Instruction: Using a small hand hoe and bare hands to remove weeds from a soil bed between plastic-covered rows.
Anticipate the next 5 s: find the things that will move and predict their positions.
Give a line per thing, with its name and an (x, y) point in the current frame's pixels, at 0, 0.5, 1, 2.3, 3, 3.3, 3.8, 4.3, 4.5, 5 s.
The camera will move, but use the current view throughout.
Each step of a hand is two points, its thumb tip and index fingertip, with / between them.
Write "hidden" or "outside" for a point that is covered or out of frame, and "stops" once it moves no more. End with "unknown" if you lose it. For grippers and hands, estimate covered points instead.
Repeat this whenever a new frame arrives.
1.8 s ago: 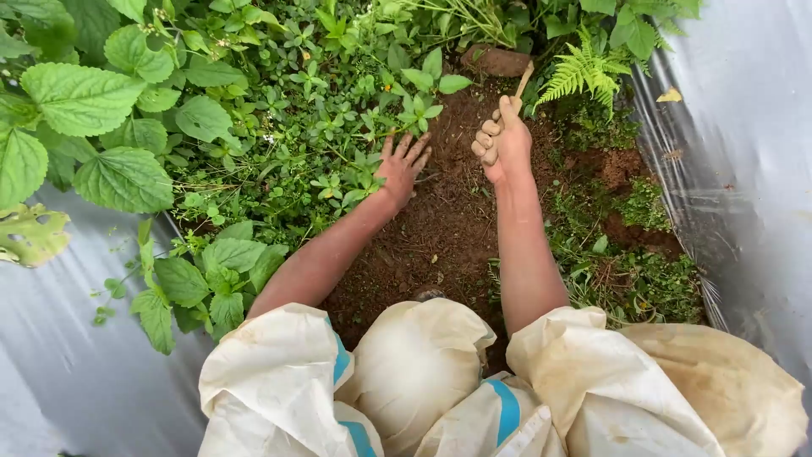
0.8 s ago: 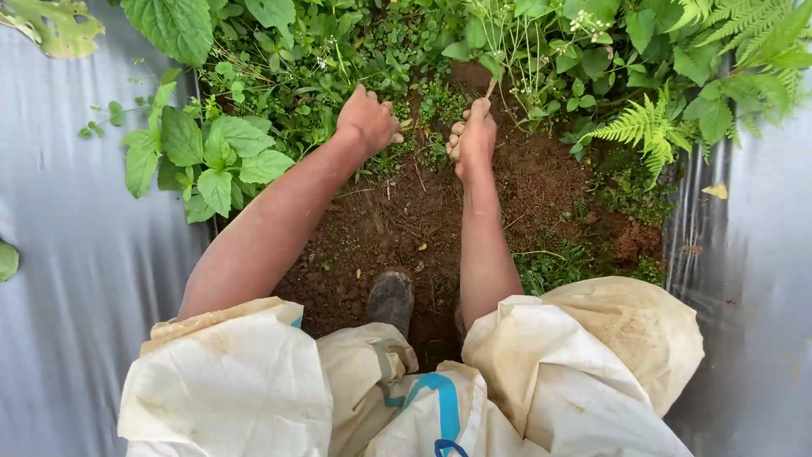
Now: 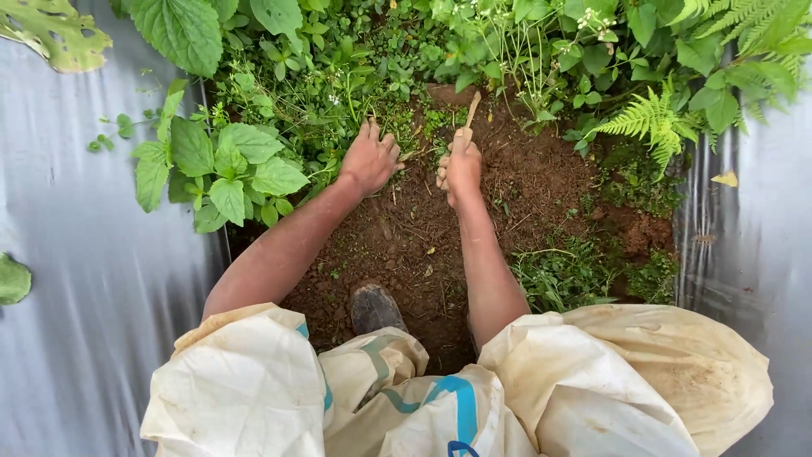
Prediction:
small hand hoe with wooden handle: (473, 108) (470, 130) (467, 147) (526, 149) (519, 137) (483, 169) (495, 146) (507, 124) (491, 124) (482, 164)
left hand: (400, 168)/(385, 152) (405, 172)/(382, 157) (405, 172)/(384, 157) (418, 172)/(426, 171) (426, 247)/(447, 224) (409, 240)/(430, 210) (410, 185)/(404, 178) (439, 268)/(449, 200) (431, 245)/(449, 201) (436, 232)/(447, 182)
right hand: (464, 131)/(451, 147) (453, 151)/(440, 162) (451, 164)/(437, 175) (502, 158)/(486, 167) (502, 150)/(485, 162) (468, 188)/(453, 201) (495, 166)/(490, 185) (503, 142)/(489, 162) (483, 141)/(472, 162) (486, 184)/(484, 205)

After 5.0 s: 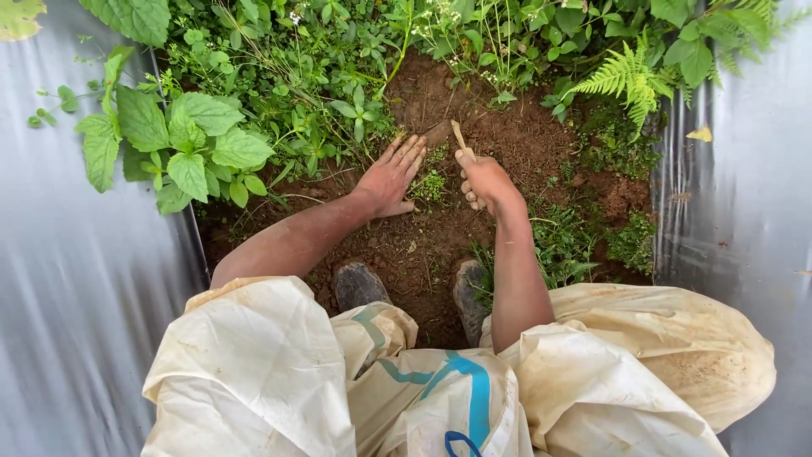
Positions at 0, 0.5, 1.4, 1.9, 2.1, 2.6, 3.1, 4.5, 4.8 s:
small hand hoe with wooden handle: (458, 133) (450, 110) (453, 91) (452, 130) (451, 137) (461, 108) (409, 110) (403, 122) (416, 110)
left hand: (416, 206)/(424, 154) (412, 211)/(420, 160) (419, 214)/(432, 165) (420, 214)/(433, 162) (418, 215)/(436, 167) (407, 159)/(401, 118) (342, 128)/(336, 128) (350, 88)/(334, 51) (324, 118)/(336, 52)
right hand: (463, 154)/(462, 175) (450, 131)/(445, 155) (442, 111)/(439, 127) (458, 150)/(454, 171) (461, 152)/(463, 173) (456, 125)/(448, 147) (403, 131)/(399, 150) (408, 153)/(414, 172) (419, 140)/(425, 160)

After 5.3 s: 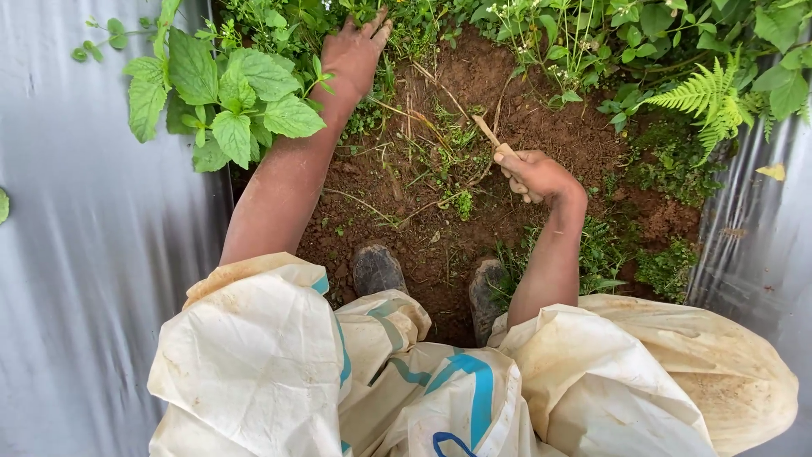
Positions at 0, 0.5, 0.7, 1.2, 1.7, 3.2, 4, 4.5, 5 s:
small hand hoe with wooden handle: (486, 129) (487, 78) (481, 77) (479, 94) (483, 141) (499, 124) (511, 105) (542, 62) (687, 41)
long thin grassy weed: hidden hidden hidden hidden hidden (448, 172) (539, 150) (519, 150) hidden
left hand: (353, 69)/(391, 19) (362, 71)/(392, 22) (361, 68)/(393, 23) (361, 66)/(393, 24) (388, 77)/(415, 33) (436, 169)/(433, 154) (482, 159)/(501, 138) (464, 207)/(489, 180) (446, 270)/(464, 236)
right hand: (493, 157)/(510, 174) (474, 112)/(468, 135) (472, 111)/(468, 131) (475, 133)/(480, 154) (496, 167)/(509, 181) (507, 155)/(516, 169) (523, 129)/(522, 158) (545, 99)/(532, 134) (649, 90)/(612, 105)

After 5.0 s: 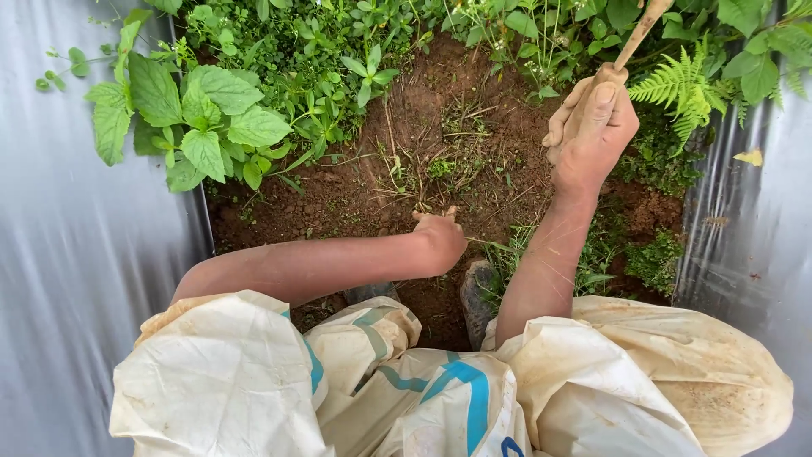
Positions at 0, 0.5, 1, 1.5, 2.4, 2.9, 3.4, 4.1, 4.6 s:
small hand hoe with wooden handle: (638, 34) (622, 28) (486, 52) (483, 68) (433, 34) (431, 60) (429, 43) (436, 53) (453, 61)
left hand: (431, 273)/(448, 238) (463, 161)/(459, 99) (439, 134)/(430, 122) (400, 85)/(407, 46) (369, 86)/(370, 67) (356, 103)/(355, 92) (350, 104)/(354, 89) (376, 93)/(381, 74) (357, 77)/(352, 64)
right hand: (605, 85)/(573, 101) (593, 79)/(563, 92) (486, 92)/(482, 121) (474, 103)/(467, 125) (423, 58)/(410, 78) (428, 92)/(421, 114) (426, 73)/(416, 95) (429, 74)/(417, 95) (443, 88)/(434, 112)

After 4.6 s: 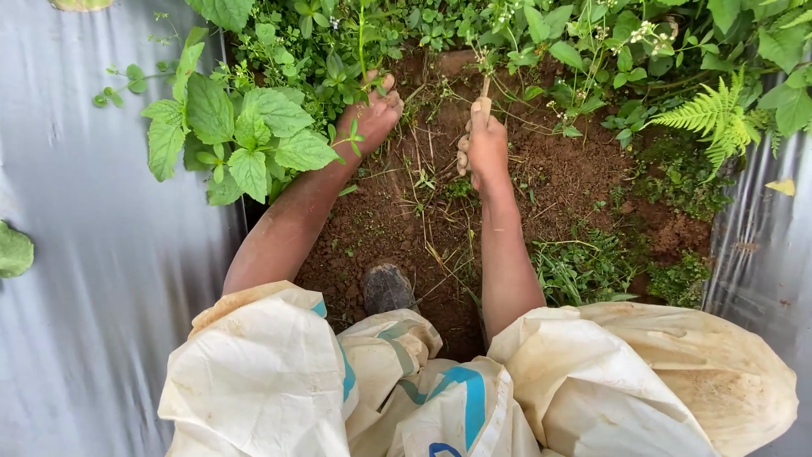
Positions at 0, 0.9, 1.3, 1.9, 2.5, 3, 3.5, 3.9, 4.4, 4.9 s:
small hand hoe with wooden handle: (486, 81) (505, 84) (476, 67) (510, 123) (520, 93) (505, 79) (485, 69) (440, 74) (442, 74) (407, 105)
left hand: (385, 93)/(379, 79) (472, 222)/(488, 183) (463, 204)/(471, 168) (473, 208)/(457, 164) (418, 135)/(436, 110) (362, 88)/(367, 80) (329, 73)/(353, 72) (326, 69)/(344, 68) (342, 69)/(350, 65) (372, 88)/(376, 74)
right hand: (474, 107)/(465, 130) (509, 125)/(504, 139) (472, 93)/(465, 100) (522, 151)/(520, 171) (523, 129)/(518, 151) (496, 105)/(483, 127) (461, 91)/(444, 110) (443, 91)/(429, 110) (434, 104)/(429, 123) (407, 136)/(408, 158)

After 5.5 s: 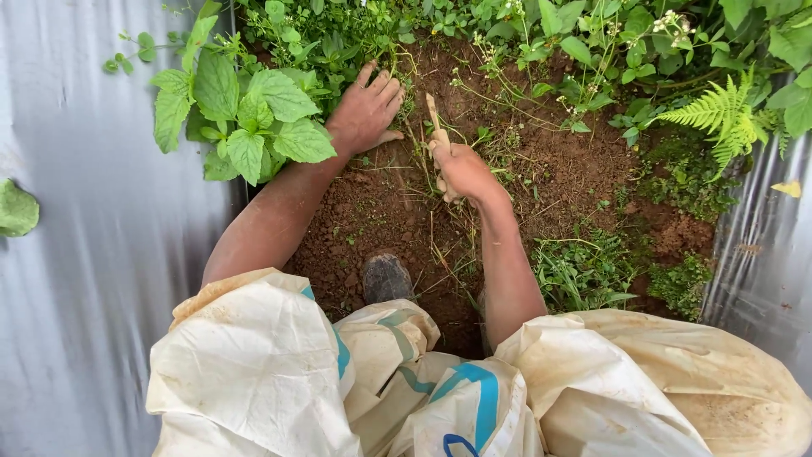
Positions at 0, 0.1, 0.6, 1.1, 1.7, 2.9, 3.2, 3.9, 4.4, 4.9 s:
small hand hoe with wooden handle: (433, 110) (454, 110) (528, 129) (531, 109) (532, 87) (520, 72) (536, 61) (516, 62) (458, 102) (477, 77)
thin brown twig: hidden hidden (543, 135) (542, 125) (515, 174) hidden hidden hidden hidden hidden
left hand: (404, 139)/(403, 87) (425, 138)/(413, 84) (486, 176)/(465, 138) (482, 186)/(492, 142) (484, 146)/(512, 110) (454, 176)/(464, 174) (489, 166)/(481, 170) (394, 68)/(400, 70) (375, 47)/(380, 37) (366, 22)/(371, 24)
right hand: (437, 151)/(434, 169) (458, 146)/(464, 171) (543, 165)/(542, 190) (539, 151)/(535, 175) (535, 132)/(537, 164) (522, 117)/(514, 144) (533, 110)/(521, 136) (508, 110)/(510, 139) (460, 136)/(461, 160) (468, 113)/(464, 134)

